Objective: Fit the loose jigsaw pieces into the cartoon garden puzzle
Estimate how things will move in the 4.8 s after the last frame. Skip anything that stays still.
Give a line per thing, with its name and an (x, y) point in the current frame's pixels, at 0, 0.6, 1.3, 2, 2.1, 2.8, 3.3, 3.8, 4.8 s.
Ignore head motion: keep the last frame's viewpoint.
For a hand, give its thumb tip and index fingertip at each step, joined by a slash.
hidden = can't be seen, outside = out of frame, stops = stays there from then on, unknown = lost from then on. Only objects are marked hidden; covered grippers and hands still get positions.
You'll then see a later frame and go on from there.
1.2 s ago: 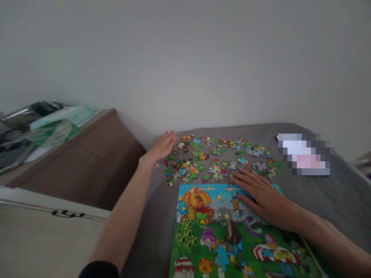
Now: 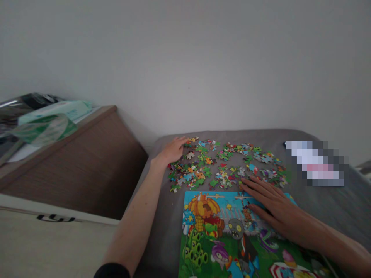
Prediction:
left hand: (181, 148)/(190, 140) (193, 152)/(199, 146) (196, 150)/(203, 145) (205, 156)/(207, 153) (208, 157)/(210, 153) (234, 153)/(230, 144) (240, 148)/(234, 139) (252, 158)/(243, 146) (267, 177)/(264, 171)
right hand: (248, 207)/(238, 187) (250, 207)/(239, 187) (249, 205)/(238, 186) (252, 203)/(240, 184) (252, 203)/(239, 183) (248, 200)/(238, 182) (249, 200)/(238, 182) (249, 200)/(239, 182) (285, 173)/(276, 179)

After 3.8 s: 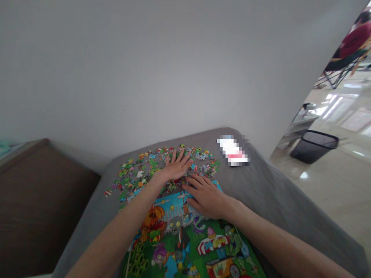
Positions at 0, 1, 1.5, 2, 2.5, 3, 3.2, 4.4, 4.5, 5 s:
left hand: (193, 161)/(189, 152) (200, 176)/(203, 170) (178, 178)/(181, 168) (144, 198)/(149, 185) (138, 202)/(144, 186) (138, 201)/(141, 185) (141, 199)/(144, 185) (169, 186)/(174, 179) (169, 186)/(173, 181) (141, 187)/(151, 181)
right hand: (187, 199)/(182, 186) (203, 170)/(202, 175) (208, 175)/(201, 173) (205, 176)/(203, 164) (201, 180)/(199, 167) (200, 178)/(198, 165) (190, 192)/(186, 180) (183, 192)/(179, 185) (185, 192)/(180, 186) (186, 192)/(179, 186)

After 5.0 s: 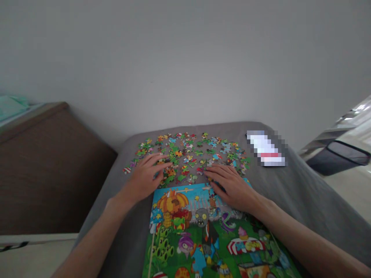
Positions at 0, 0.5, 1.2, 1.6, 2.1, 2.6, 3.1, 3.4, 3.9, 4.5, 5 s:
orange-red jigsaw piece: hidden hidden (183, 174) (198, 207) (186, 215) (186, 213) (186, 213) (185, 214) (187, 216) (187, 214) (188, 213)
left hand: (163, 169)/(173, 165) (146, 165)/(151, 161) (185, 173)/(184, 169) (196, 210)/(193, 210) (178, 218)/(182, 222) (177, 205)/(183, 213) (174, 208)/(189, 206) (179, 212)/(183, 217) (182, 218)/(189, 221) (186, 218)/(187, 215) (187, 218)/(189, 203)
right hand: (212, 183)/(203, 175) (215, 177)/(208, 168) (215, 181)/(207, 169) (199, 209)/(195, 212) (195, 228)/(186, 226) (197, 228)/(188, 225) stops

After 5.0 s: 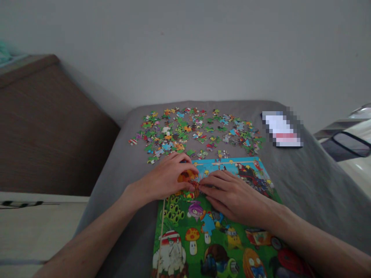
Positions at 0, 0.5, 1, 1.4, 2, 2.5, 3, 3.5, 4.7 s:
pale blue jigsaw piece: hidden hidden hidden hidden hidden (155, 154) (205, 176) (199, 172) (198, 170)
left hand: (195, 188)/(197, 175) (195, 186)/(196, 177) (192, 181)/(194, 171) (176, 152)/(176, 151) (140, 135)/(144, 134) (159, 155)/(157, 151) (207, 181)/(203, 182) (194, 185)/(196, 166) (156, 141)/(161, 138)
right hand: (208, 197)/(196, 193) (208, 199)/(194, 192) (204, 206)/(193, 197) (205, 207)/(195, 198) (204, 207)/(188, 193) (209, 200)/(192, 189) (209, 180)/(202, 173) (204, 177)/(198, 173) (204, 190)/(194, 183)

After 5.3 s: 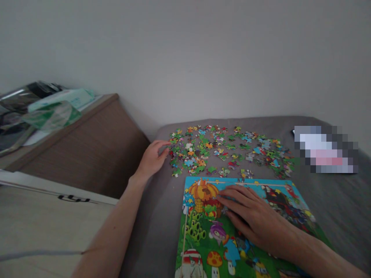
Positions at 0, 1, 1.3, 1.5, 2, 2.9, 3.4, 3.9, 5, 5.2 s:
left hand: (168, 149)/(172, 145) (196, 170)/(203, 163) (189, 167)/(192, 156) (195, 167)/(198, 154) (199, 177)/(201, 163) (203, 166)/(206, 156) (206, 155)/(209, 148) (186, 153)/(190, 151) (182, 152)/(184, 147) (177, 151)/(177, 144)

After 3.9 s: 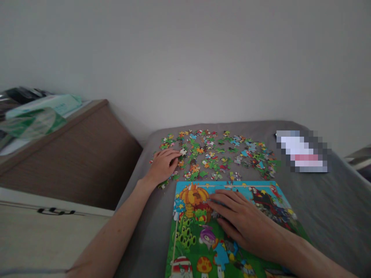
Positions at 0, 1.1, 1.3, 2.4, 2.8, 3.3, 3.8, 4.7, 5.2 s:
left hand: (177, 159)/(182, 156) (173, 157)/(176, 152) (168, 157)/(169, 149) (164, 145)/(166, 143) (172, 139)/(173, 138) (179, 147)/(180, 145) (183, 141)/(185, 137) (198, 152)/(201, 142) (194, 144)/(197, 139)

